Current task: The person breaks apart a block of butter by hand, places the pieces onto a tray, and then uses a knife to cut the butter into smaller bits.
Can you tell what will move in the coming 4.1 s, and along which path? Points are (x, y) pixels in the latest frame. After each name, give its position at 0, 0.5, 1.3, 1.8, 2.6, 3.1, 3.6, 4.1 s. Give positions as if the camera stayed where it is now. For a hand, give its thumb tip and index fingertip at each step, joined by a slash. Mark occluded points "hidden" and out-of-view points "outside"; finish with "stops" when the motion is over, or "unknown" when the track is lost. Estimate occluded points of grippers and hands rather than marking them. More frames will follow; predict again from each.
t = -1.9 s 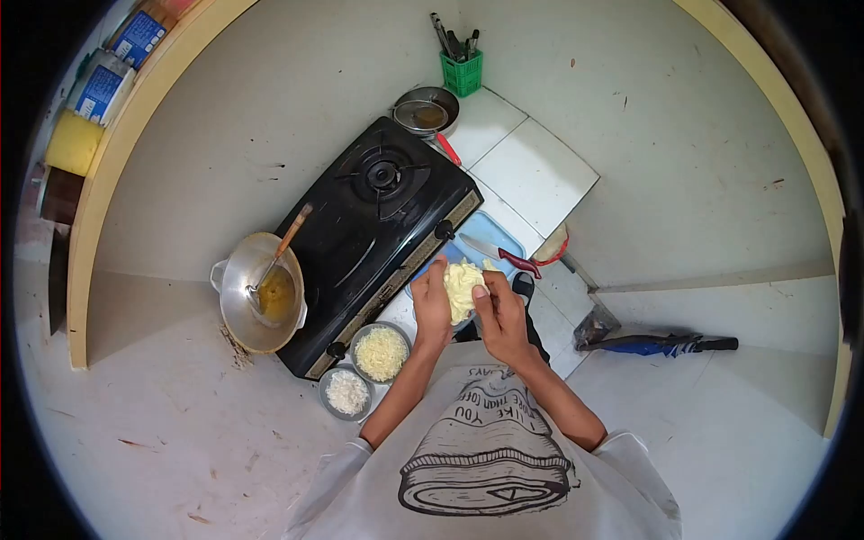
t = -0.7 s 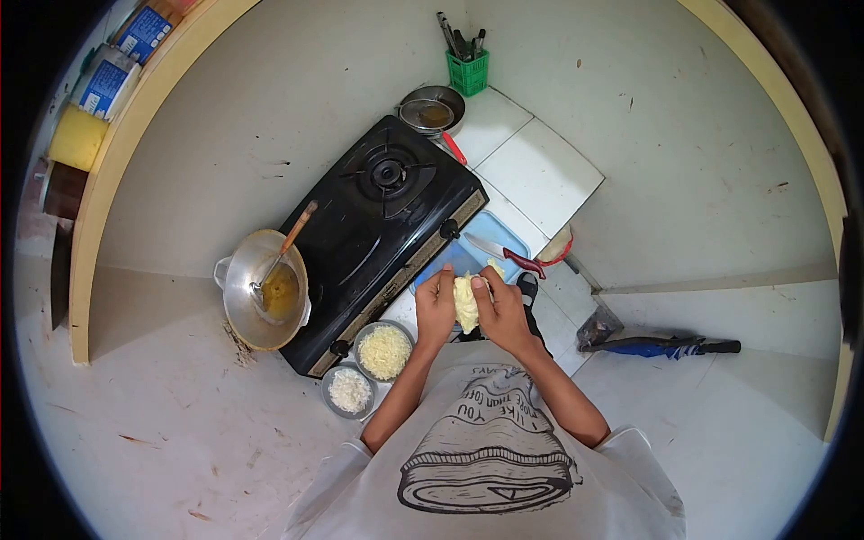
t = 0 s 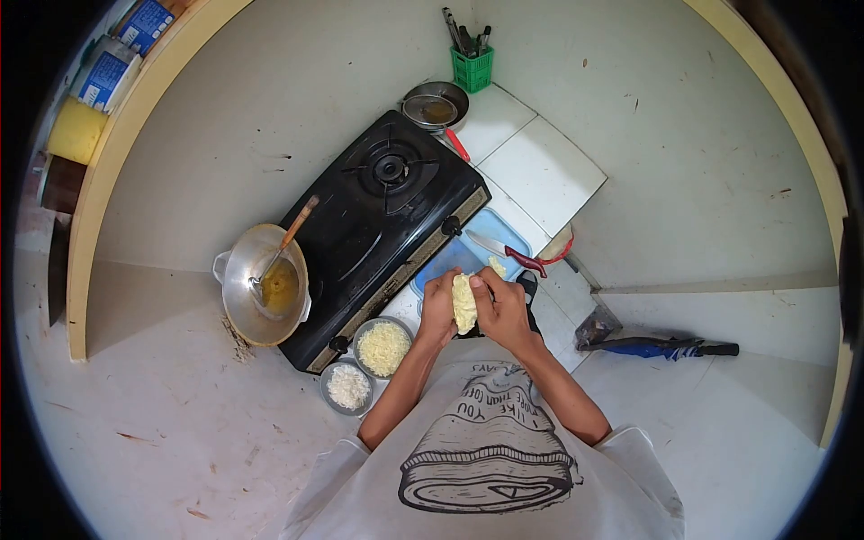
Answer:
large pale yellow butter chunk: (463, 302) (462, 305) (461, 306) (457, 303) (456, 283) (456, 288) stops
left hand: (453, 269)/(467, 273) (457, 272)/(472, 279) (458, 275)/(473, 284) (462, 277)/(472, 283) (426, 258)/(449, 274) (431, 258)/(448, 280) (435, 264)/(452, 274) (439, 262)/(456, 277)
right hand: (474, 278)/(477, 289) (474, 283)/(476, 289) (472, 285)/(478, 292) (468, 283)/(475, 289) (458, 284)/(464, 274) (462, 289)/(462, 274) (462, 291)/(464, 281) (465, 290)/(466, 286)

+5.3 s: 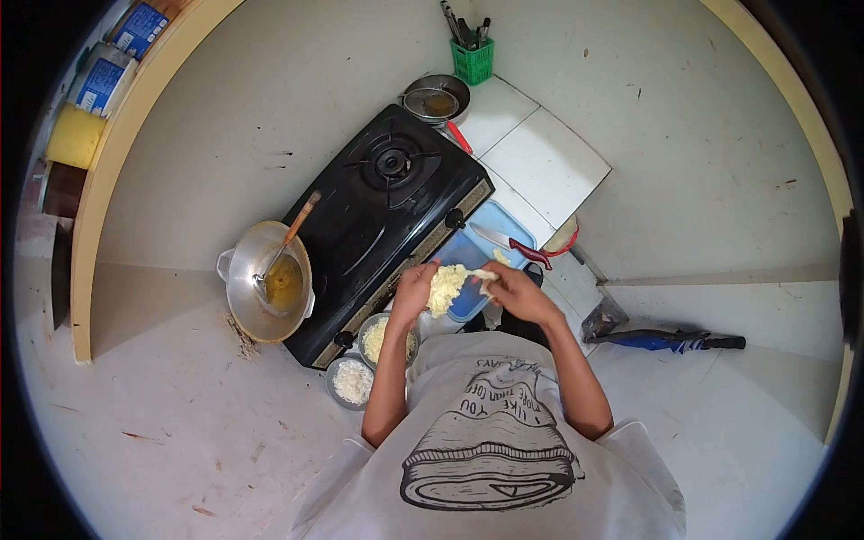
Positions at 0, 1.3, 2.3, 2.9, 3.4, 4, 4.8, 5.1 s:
large pale yellow butter chunk: (447, 286) (441, 270) (454, 278) (458, 277) (461, 270) (442, 267) stops
small pale butter piece: (483, 274) hidden hidden hidden hidden hidden (500, 259) (500, 259)
small pale butter piece: hidden hidden hidden hidden (483, 257) (502, 237) (512, 257) (510, 259)
left hand: (434, 261)/(446, 275) (425, 264)/(435, 255) (441, 249)/(456, 268) (441, 248)/(460, 265) (439, 245)/(461, 259) (420, 244)/(444, 250) (421, 262)/(434, 251) (430, 262)/(438, 250)
right hand: (488, 283)/(477, 282) (483, 252)/(483, 240) (468, 274)/(466, 270) (475, 268)/(468, 267) (480, 260)/(469, 260) (506, 238)/(500, 234) (511, 262)/(515, 250) (517, 264)/(518, 249)

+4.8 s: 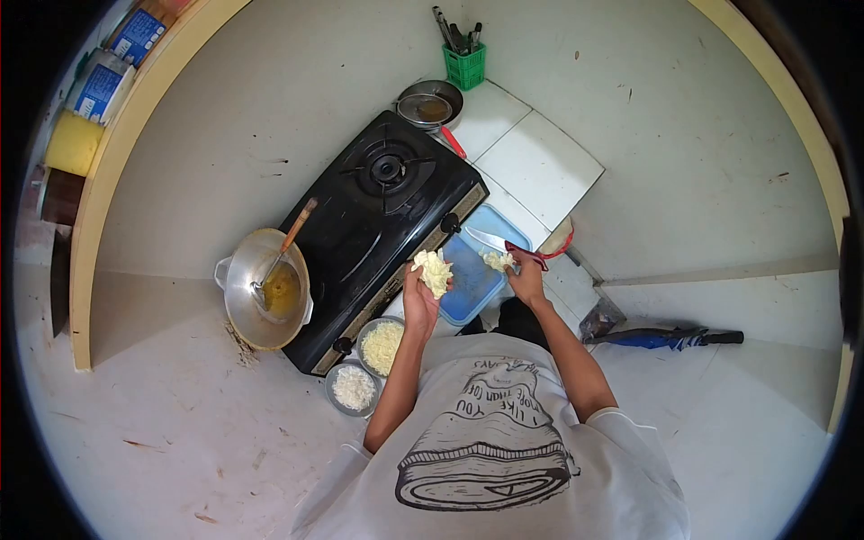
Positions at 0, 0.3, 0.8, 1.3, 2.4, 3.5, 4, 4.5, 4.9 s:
large pale yellow butter chunk: (433, 271) (439, 271) (456, 267) (460, 270) (462, 276) (471, 281) (465, 285) (469, 282) (456, 278)
flat pale butter piece: hidden hidden hidden hidden hidden (484, 255) (481, 274) (500, 254) (520, 257)
left hand: (418, 266)/(430, 255) (426, 266)/(434, 255) (458, 275)/(451, 250) (453, 269)/(453, 256) (450, 263)/(458, 269) (465, 273)/(467, 263) (461, 271)/(465, 268) (460, 268)/(466, 263) (445, 267)/(451, 260)
right hand: (507, 265)/(511, 253) (513, 266)/(513, 252) (474, 262)/(470, 248) (469, 277)/(469, 252) (469, 282)/(474, 261) (494, 258)/(492, 262) (471, 272)/(477, 266) (494, 252)/(490, 256) (517, 250)/(507, 252)

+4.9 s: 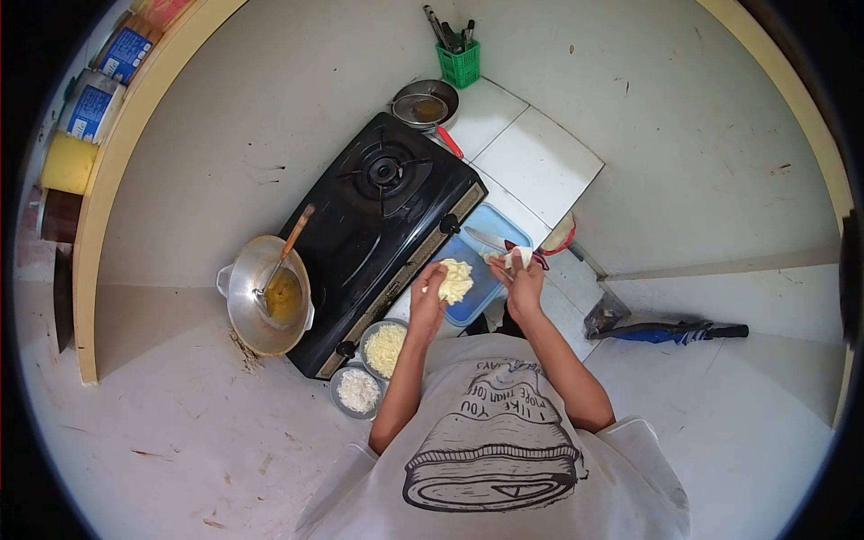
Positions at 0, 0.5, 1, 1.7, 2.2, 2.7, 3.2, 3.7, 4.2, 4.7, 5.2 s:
large pale yellow butter chunk: (455, 281) (452, 282) (457, 281) (480, 271) (515, 216) (505, 182) stops
thin pale butter slice: hidden hidden hidden hidden hidden hidden hidden (469, 280) (463, 265) (466, 261) (458, 289)
flat pale butter piece: (520, 256) (499, 260) stops
left hand: (444, 270)/(450, 262) (439, 274)/(440, 264) (452, 277)/(450, 263) (472, 274)/(467, 257) (499, 231)/(499, 227) (516, 189)/(504, 188) (488, 227)/(490, 224) (474, 289)/(467, 269) (459, 271)/(458, 258) (454, 264)/(458, 249) (453, 289)/(452, 282)
right hand: (516, 250)/(506, 252) (478, 275)/(482, 267) (469, 277)/(466, 263) (494, 275)/(496, 261) (525, 216)/(531, 212) (514, 187)/(516, 183) (529, 226)/(528, 218) (520, 253)/(519, 243) (523, 252)/(522, 239) (496, 253)/(495, 243) (466, 283)/(462, 278)

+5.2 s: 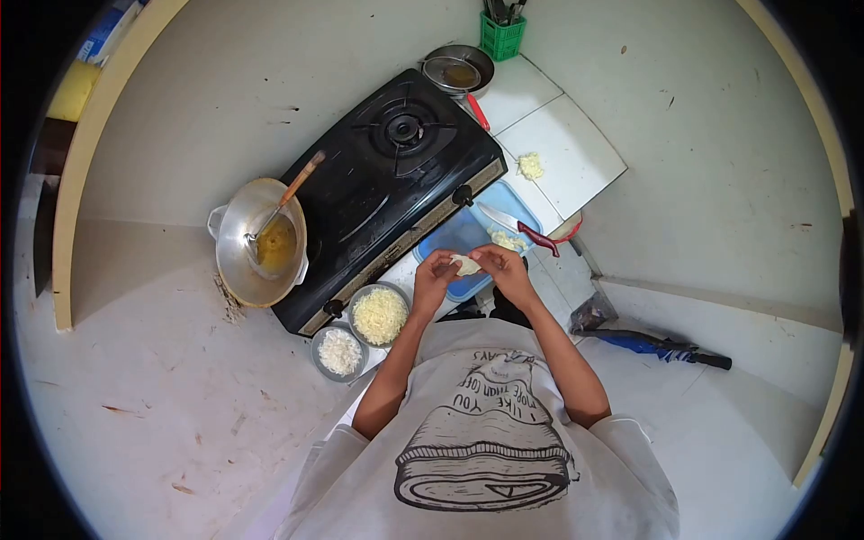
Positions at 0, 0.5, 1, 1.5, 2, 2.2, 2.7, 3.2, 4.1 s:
thin pale butter slice: (464, 265) (465, 269) (468, 267) (469, 260) (472, 255) (472, 251) (467, 247) (468, 241) (454, 261)
left hand: (458, 263)/(458, 256) (461, 264)/(461, 258) (466, 264)/(464, 258) (466, 259)/(464, 251) (473, 258)/(470, 252) (462, 252)/(464, 249) (470, 256)/(467, 245) (465, 249)/(463, 237) (457, 265)/(452, 260)
right hand: (474, 260)/(471, 254) (471, 264)/(471, 258) (473, 265)/(474, 262) (480, 260)/(480, 256) (485, 255)/(483, 250) (482, 251)/(478, 246) (474, 247)/(472, 239) (479, 237)/(474, 233) (527, 228)/(533, 216)

